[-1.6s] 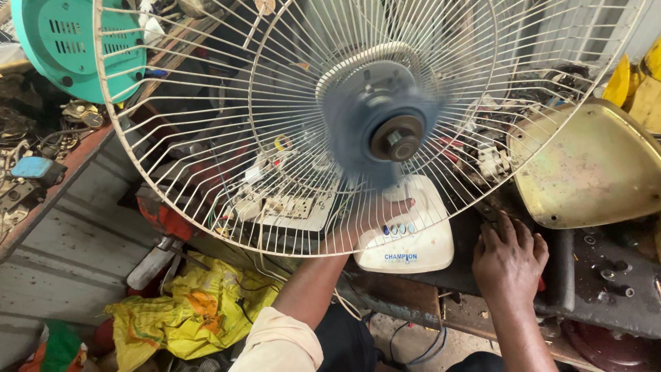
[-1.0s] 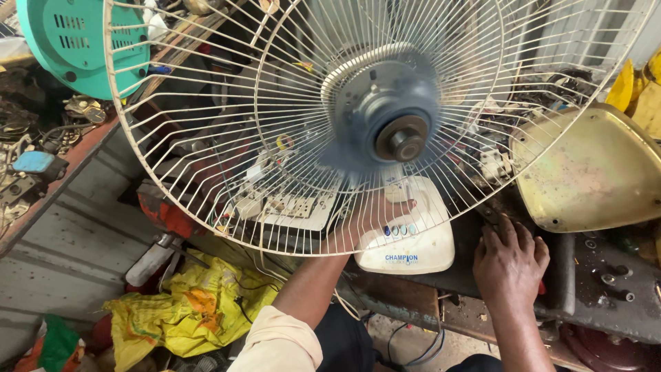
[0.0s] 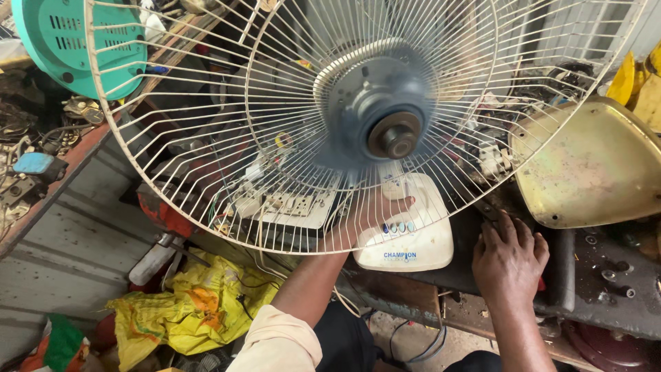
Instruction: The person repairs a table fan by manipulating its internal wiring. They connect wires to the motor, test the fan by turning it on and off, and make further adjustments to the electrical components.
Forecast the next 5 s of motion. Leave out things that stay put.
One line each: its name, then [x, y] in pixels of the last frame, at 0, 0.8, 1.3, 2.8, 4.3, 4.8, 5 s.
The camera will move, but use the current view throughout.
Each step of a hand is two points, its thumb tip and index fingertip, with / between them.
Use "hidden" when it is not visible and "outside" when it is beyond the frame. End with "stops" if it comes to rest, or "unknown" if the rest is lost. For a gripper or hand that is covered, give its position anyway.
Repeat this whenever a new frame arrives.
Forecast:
left hand: [409, 195]/[394, 163] [412, 195]/[395, 162] [412, 196]/[393, 162] [315, 232]/[330, 236] [371, 284]/[361, 236] [376, 281]/[364, 237] [376, 281]/[363, 238]
right hand: [483, 238]/[488, 222] [483, 239]/[488, 223] [481, 240]/[488, 223] [498, 249]/[502, 228] [497, 247]/[503, 232] stops

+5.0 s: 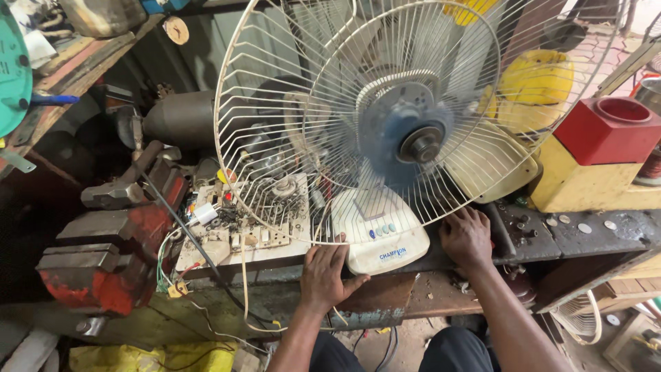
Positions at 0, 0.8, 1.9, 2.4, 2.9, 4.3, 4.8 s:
left hand: [369, 278]/[345, 244] [369, 277]/[345, 244] [368, 273]/[345, 236] [369, 267]/[348, 232] [371, 266]/[349, 231] [371, 278]/[349, 243] [370, 283]/[346, 246]
right hand: [443, 224]/[444, 212] [443, 224]/[443, 212] [442, 220]/[441, 199] [441, 216]/[443, 201] [440, 215]/[440, 202] [434, 226]/[438, 211] [437, 228]/[441, 218]

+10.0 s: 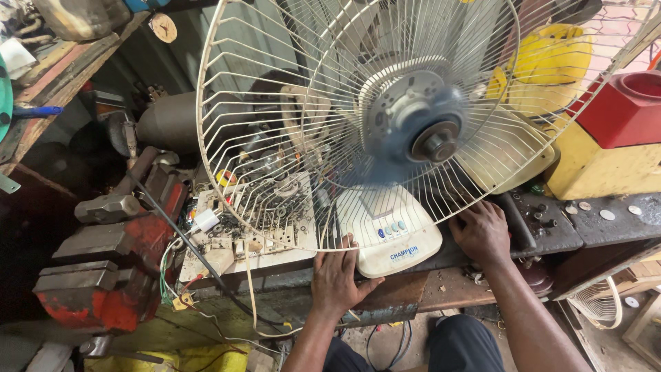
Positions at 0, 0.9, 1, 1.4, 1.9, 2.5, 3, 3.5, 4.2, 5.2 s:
left hand: [383, 282]/[354, 243] [382, 282]/[355, 244] [382, 282]/[355, 244] [383, 281]/[355, 244] [383, 282]/[355, 245] [382, 282]/[354, 245] [382, 283]/[354, 244] [382, 283]/[354, 244] [385, 281]/[356, 241] [273, 251]/[225, 237]

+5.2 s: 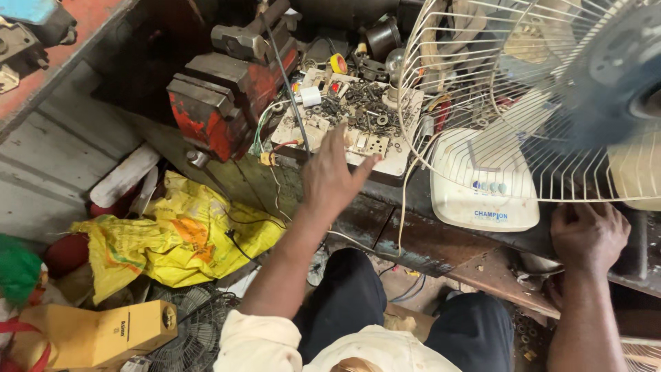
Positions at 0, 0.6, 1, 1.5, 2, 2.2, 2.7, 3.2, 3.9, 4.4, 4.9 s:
yellow and black motor wire bunch: hidden hidden hidden hidden hidden hidden [545, 39] [545, 39] [545, 39] [534, 39] [558, 19]
left hand: [379, 157]/[339, 125] [382, 163]/[340, 125] [374, 182]/[347, 141] [368, 136]/[364, 121] outside outside outside outside [537, 23]/[501, 23] [540, 21]/[510, 21] [540, 15]/[529, 9]
right hand: [571, 215]/[573, 216] [569, 221]/[581, 210] [567, 217]/[575, 208] [572, 217]/[579, 209] [537, 231]/[558, 201] [528, 227]/[540, 206] [572, 257]/[579, 252] [627, 141]/[626, 130] [543, 62]/[537, 43] [541, 59]/[532, 45] [562, 52]/[565, 37]

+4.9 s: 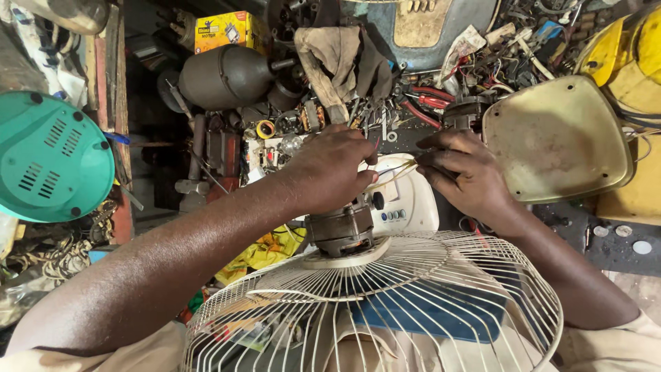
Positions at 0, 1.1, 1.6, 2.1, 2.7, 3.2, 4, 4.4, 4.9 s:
left hand: [374, 178]/[366, 163] [366, 172]/[367, 165] [373, 174]/[371, 153] [362, 175]/[362, 151] [372, 184]/[365, 171] [376, 184]/[370, 173] [335, 169]/[325, 153] [338, 182]/[329, 164] [341, 172]/[333, 162]
right hand: [425, 171]/[421, 158] [419, 162]/[421, 154] [413, 164]/[418, 156] [416, 170]/[420, 159] [414, 174]/[416, 162] [406, 167]/[406, 154] [416, 182]/[416, 174] [412, 192]/[412, 182] [414, 205]/[409, 198]

